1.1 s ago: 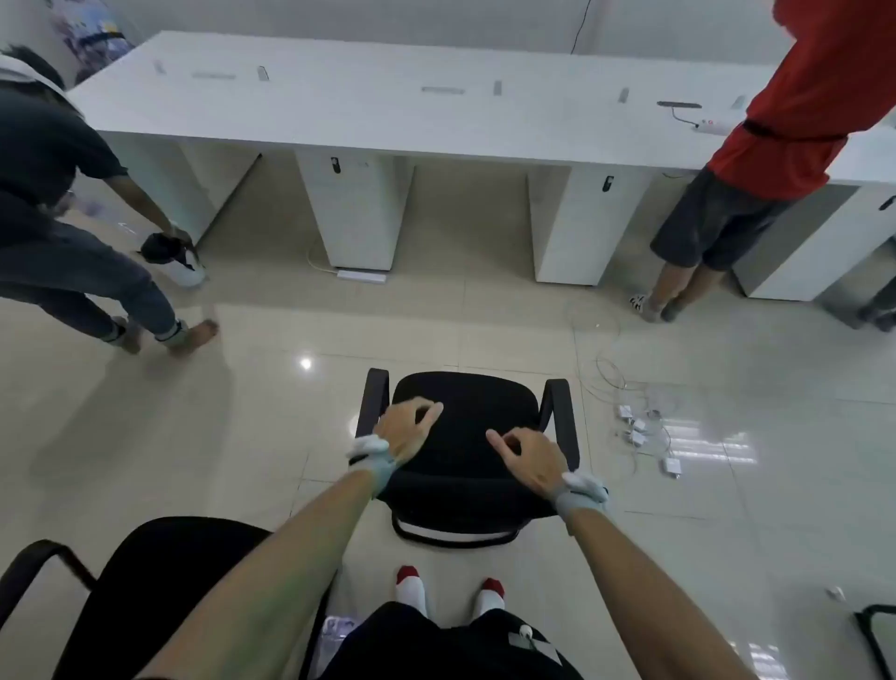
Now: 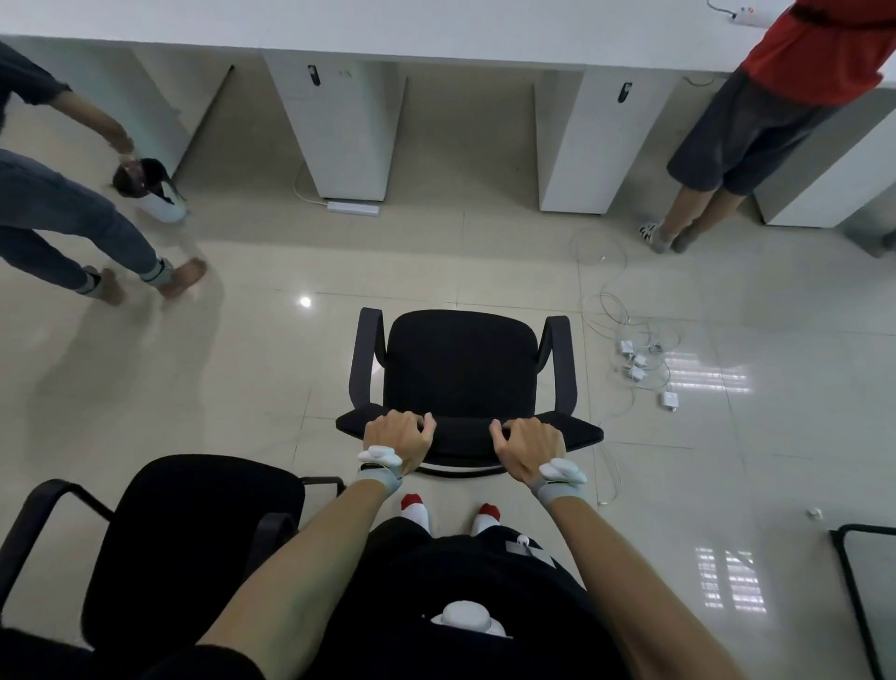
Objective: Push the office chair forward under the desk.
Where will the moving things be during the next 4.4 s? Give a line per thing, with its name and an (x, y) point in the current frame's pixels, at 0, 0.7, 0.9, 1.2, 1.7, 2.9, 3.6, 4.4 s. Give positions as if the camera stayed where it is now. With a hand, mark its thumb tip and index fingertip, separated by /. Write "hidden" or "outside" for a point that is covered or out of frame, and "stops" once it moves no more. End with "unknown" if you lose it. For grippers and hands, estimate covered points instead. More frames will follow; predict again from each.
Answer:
black office chair with armrests: (463, 390) (465, 354) (464, 338) (467, 308) (472, 256) (460, 136) (467, 76) (469, 37)
left hand: (427, 412)/(413, 441) (427, 376)/(414, 398) (429, 358)/(415, 381) (432, 326)/(420, 348) (436, 272)/(425, 295) (434, 142)/(423, 163) (441, 84)/(431, 102) (449, 38)/(441, 58)
right hand: (499, 419)/(515, 450) (502, 380)/(509, 405) (502, 362)/(509, 386) (502, 329)/(509, 352) (499, 272)/(508, 297) (485, 144)/(493, 167) (488, 84)/(496, 106) (493, 42)/(498, 62)

